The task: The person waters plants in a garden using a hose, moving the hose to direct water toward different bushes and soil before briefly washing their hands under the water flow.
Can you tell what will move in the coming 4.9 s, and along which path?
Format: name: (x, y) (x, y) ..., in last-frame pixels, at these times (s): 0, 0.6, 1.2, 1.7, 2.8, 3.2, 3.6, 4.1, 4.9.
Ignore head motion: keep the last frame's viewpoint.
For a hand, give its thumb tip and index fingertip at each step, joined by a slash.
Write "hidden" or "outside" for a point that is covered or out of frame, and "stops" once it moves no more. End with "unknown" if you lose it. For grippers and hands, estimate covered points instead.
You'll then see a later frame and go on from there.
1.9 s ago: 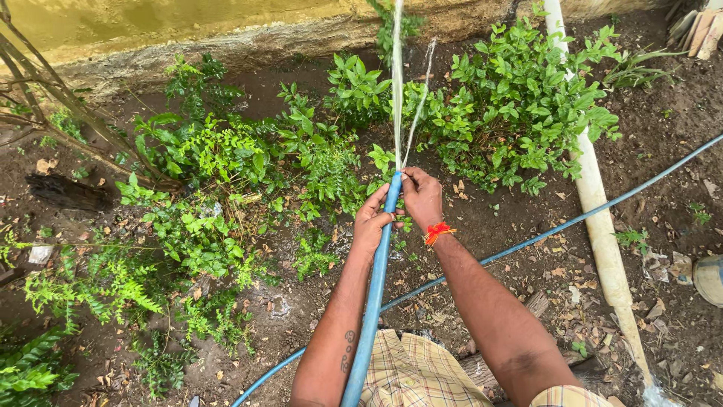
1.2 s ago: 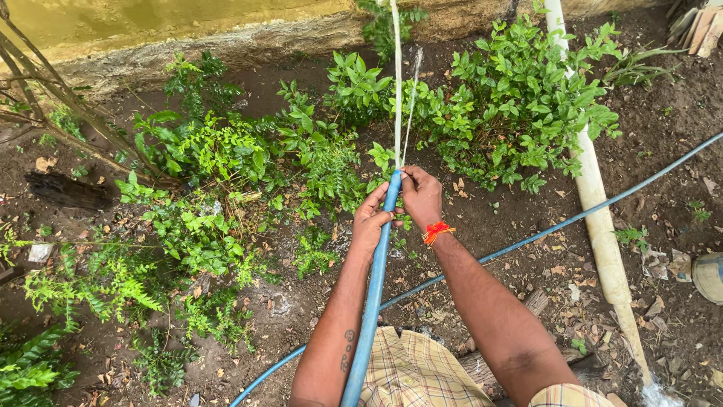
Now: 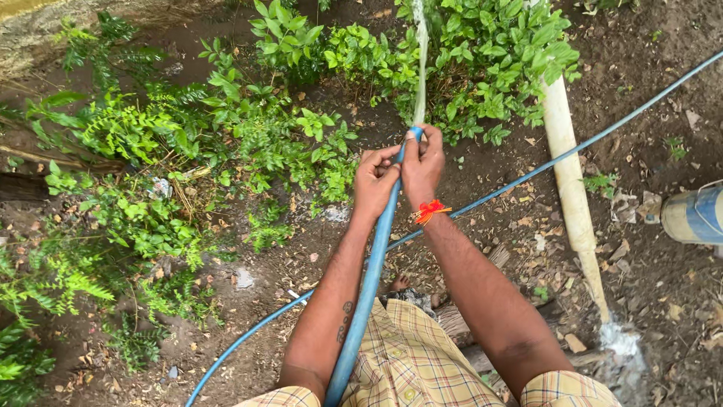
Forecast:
blue garden hose: (376, 260) (398, 209) (440, 187) (447, 239) (432, 248) (435, 247) (436, 241) (432, 241) (424, 236)
left hand: (397, 167)/(398, 148) (360, 335)/(362, 326) (433, 270)/(439, 253) (465, 201)/(484, 203) (463, 208)/(473, 179) (469, 208)/(474, 178) (471, 198)/(475, 164) (461, 204)/(467, 167) (449, 198)/(452, 159)
right hand: (411, 136)/(416, 129) (454, 88)/(461, 83) (488, 30)/(497, 29) (512, 122)/(521, 122) (499, 147)/(509, 145) (504, 144)/(513, 142) (504, 126)/(515, 122) (496, 130)/(506, 124) (478, 118)/(486, 110)

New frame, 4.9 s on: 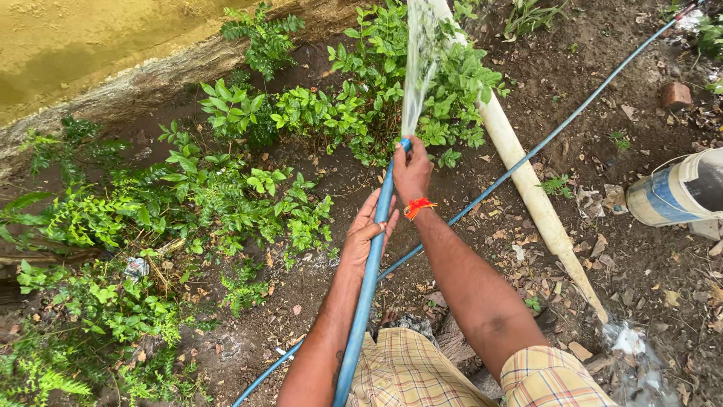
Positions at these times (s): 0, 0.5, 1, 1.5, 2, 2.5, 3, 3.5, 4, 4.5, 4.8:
blue garden hose: (372, 269) (351, 277) (333, 287) (330, 294) (330, 309) (330, 313) (347, 314) (363, 324) (337, 335) (358, 321) (353, 307)
left hand: (385, 229)/(381, 189) (363, 239)/(357, 200) (342, 249)/(337, 212) (338, 255)/(332, 220) (341, 263)/(337, 230) (341, 272)/(339, 238) (361, 271)/(361, 241) (382, 284)/(386, 256) (355, 299)/(359, 270) (377, 279)/(379, 250) (373, 263)/(375, 232)
right hand: (399, 146)/(406, 137) (375, 158)/(381, 149) (351, 170)/(360, 160) (345, 178)/(351, 171) (354, 191)/(362, 182) (353, 199)/(362, 190) (378, 205)/(386, 199) (408, 225)/(420, 220) (378, 237)/(388, 231) (400, 216)/(410, 212) (396, 195)/(405, 191)

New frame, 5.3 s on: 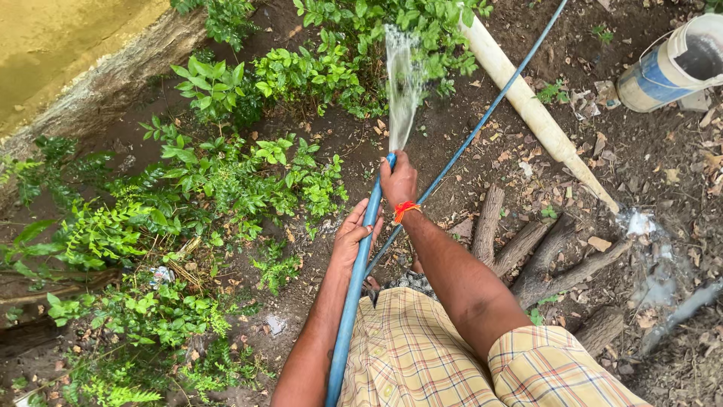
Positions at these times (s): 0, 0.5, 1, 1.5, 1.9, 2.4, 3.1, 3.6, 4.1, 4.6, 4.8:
blue garden hose: (358, 276) (351, 272) (339, 278) (336, 283) (329, 302) (336, 303) (347, 302) (340, 295) (332, 304) (313, 308) (316, 311)
left hand: (370, 232)/(368, 200) (363, 230)/(361, 202) (346, 239)/(342, 212) (344, 241)/(337, 214) (334, 271)/(328, 245) (344, 274)/(340, 248) (356, 273)/(353, 245) (351, 254)/(347, 225) (345, 253)/(348, 222) (326, 251)/(336, 208) (332, 247)/(341, 206)
right hand: (384, 159)/(394, 151) (377, 163)/(385, 156) (353, 173)/(361, 167) (348, 176)/(355, 174) (338, 207)/(345, 201) (356, 214)/(364, 207) (366, 215)/(375, 210) (358, 188)/(366, 184) (367, 189)/(378, 181) (349, 181)/(365, 169) (353, 181)/(368, 171)

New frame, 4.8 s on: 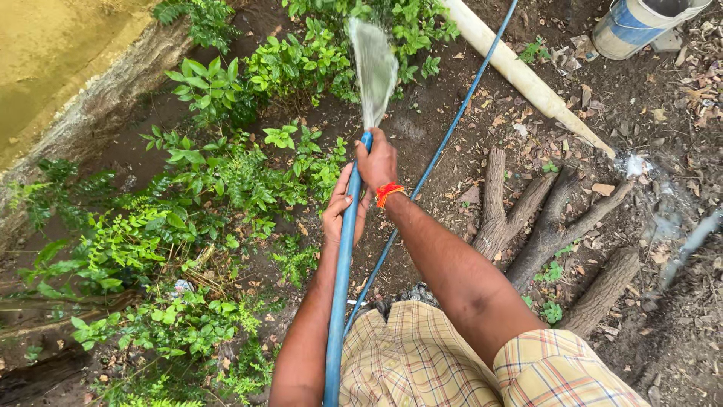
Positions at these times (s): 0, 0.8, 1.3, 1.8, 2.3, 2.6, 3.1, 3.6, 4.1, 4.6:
blue garden hose: (342, 267) (339, 277) (347, 280) (341, 284) (333, 292) (328, 295) (324, 296) (326, 291) (334, 277) (328, 274)
left hand: (349, 200)/(351, 163) (353, 204)/(348, 169) (360, 216)/(356, 183) (352, 226)/(346, 193) (340, 234)/(334, 202) (332, 236)/(326, 205) (329, 240)/(322, 208) (331, 235)/(323, 200) (340, 221)/(334, 186) (334, 221)/(326, 185)
right hand: (359, 141)/(371, 130) (353, 150)/(368, 133) (358, 169)/(378, 148) (348, 180)/(367, 159) (333, 189)/(352, 166) (327, 193)/(346, 168) (320, 195)/(339, 170) (322, 187)/(341, 161) (334, 174)/(355, 148) (328, 174)/(346, 147)

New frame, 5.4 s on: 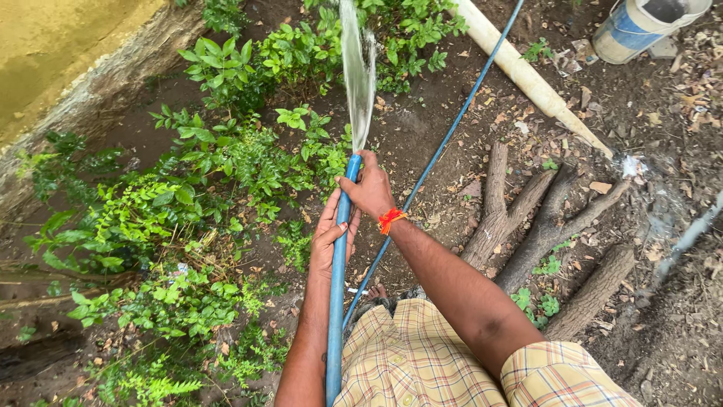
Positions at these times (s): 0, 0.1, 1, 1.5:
blue garden hose: (338, 278) (342, 279) (363, 275) (379, 268)
left hand: (346, 227)/(339, 190) (353, 226)/(347, 189) (377, 220)/(372, 184) (386, 213)/(379, 177)
right hand: (341, 179)/(360, 155) (348, 179)/(368, 154) (374, 172)/(395, 148) (381, 165)/(401, 140)

